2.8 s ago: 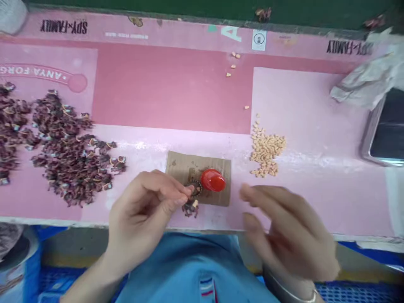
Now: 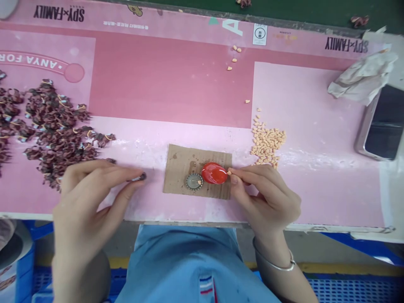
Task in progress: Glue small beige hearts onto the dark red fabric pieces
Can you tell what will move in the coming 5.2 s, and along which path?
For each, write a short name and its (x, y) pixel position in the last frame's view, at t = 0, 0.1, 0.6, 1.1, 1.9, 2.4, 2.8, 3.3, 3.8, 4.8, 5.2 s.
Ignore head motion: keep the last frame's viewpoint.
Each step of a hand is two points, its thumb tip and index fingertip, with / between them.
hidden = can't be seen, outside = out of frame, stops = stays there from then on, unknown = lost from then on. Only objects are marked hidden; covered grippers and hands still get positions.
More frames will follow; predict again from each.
dark red fabric piece: (140, 177) (161, 186) (205, 203) (208, 204) (218, 158) (234, 89) hidden (214, 118) outside outside outside
small beige heart: (229, 172) (230, 172) (227, 194) (212, 199) hidden hidden (199, 138) hidden hidden hidden hidden
left hand: (134, 179)/(139, 169) (153, 187)/(159, 182) (200, 202)/(199, 220) (200, 205)/(202, 219) (187, 181)/(199, 178) (186, 112)/(192, 113) (198, 134)/(199, 132) (186, 124)/(196, 121) outside (214, 243)/(205, 248) (194, 223)/(194, 235)
right hand: (230, 173)/(227, 177) (231, 173)/(229, 177) (231, 189)/(227, 198) (218, 197)/(213, 202) (309, 180)/(307, 163) (280, 170)/(281, 170) (281, 165)/(280, 169) (284, 165)/(277, 166) (291, 162)/(277, 159) (227, 245)/(204, 248) (200, 227)/(198, 237)

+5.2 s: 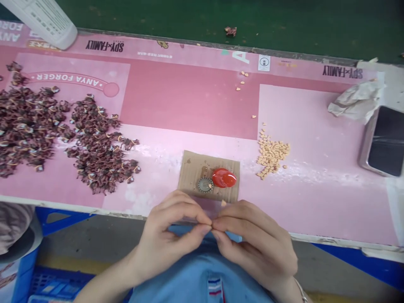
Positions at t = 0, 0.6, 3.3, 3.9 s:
left hand: (208, 218)/(208, 228) (182, 204)/(190, 202) unknown
right hand: (213, 222)/(212, 229) (247, 207)/(242, 212) (245, 251)/(235, 243) (234, 226)/(213, 224)

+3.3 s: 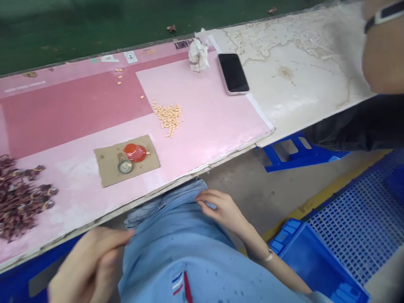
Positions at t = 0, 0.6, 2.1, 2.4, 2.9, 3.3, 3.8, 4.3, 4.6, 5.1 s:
dark red fabric piece: (49, 192) (49, 192) hidden hidden (47, 189) (7, 197) (68, 193) (90, 185) (99, 175) (98, 164)
small beige heart: hidden hidden (142, 149) (141, 149) (143, 146) (144, 149) (100, 192) (108, 184) (113, 174) (118, 168)
right hand: (197, 201)/(192, 202) (123, 178)/(105, 187) (148, 148)/(140, 151) (146, 149)/(138, 151) (148, 147)/(139, 148) (151, 153)/(135, 152) (108, 183)/(97, 190) (115, 183)/(108, 186) (116, 177)/(114, 180) (130, 163)/(117, 162)

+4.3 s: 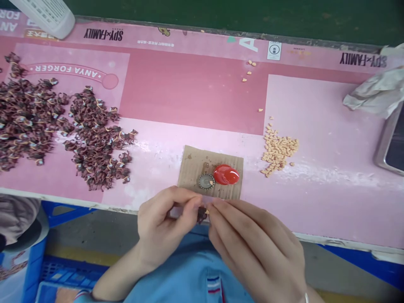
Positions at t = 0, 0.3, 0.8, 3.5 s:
dark red fabric piece: (202, 214) (221, 208) (235, 195) (236, 10)
small beige heart: (207, 211) (218, 205) (222, 196) hidden
left hand: (194, 196)/(199, 205) (199, 193)/(207, 201) (199, 184)/(213, 188) (130, 162)/(127, 151)
right hand: (219, 219)/(204, 212) (232, 222)/(213, 209) (250, 211)/(231, 196) (246, 175)/(241, 182)

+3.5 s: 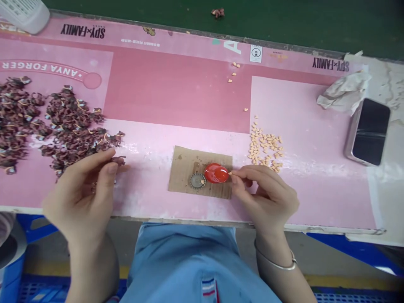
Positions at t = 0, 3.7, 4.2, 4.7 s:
small beige heart: hidden (259, 184) (232, 172) (234, 174)
right hand: (236, 173)/(231, 179) (258, 183)/(257, 192) (235, 172)/(230, 181) (236, 174)/(235, 182)

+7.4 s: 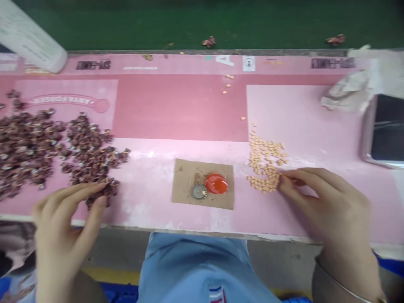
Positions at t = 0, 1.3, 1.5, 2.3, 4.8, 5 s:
dark red fabric piece: (109, 187) (173, 209) (184, 211) (196, 227) (197, 44) (197, 44)
small beige heart: hidden (232, 196) (224, 209) (218, 219) hidden hidden
left hand: (102, 200)/(104, 189) (171, 210)/(174, 205) (186, 213)/(189, 196) (204, 236)/(204, 222) (151, 143)/(145, 123) (156, 145)/(160, 130)
right hand: (283, 176)/(280, 178) (237, 191)/(233, 203) (231, 200)/(227, 216) (223, 210)/(221, 224) (310, 202)/(304, 198) (308, 203)/(297, 199)

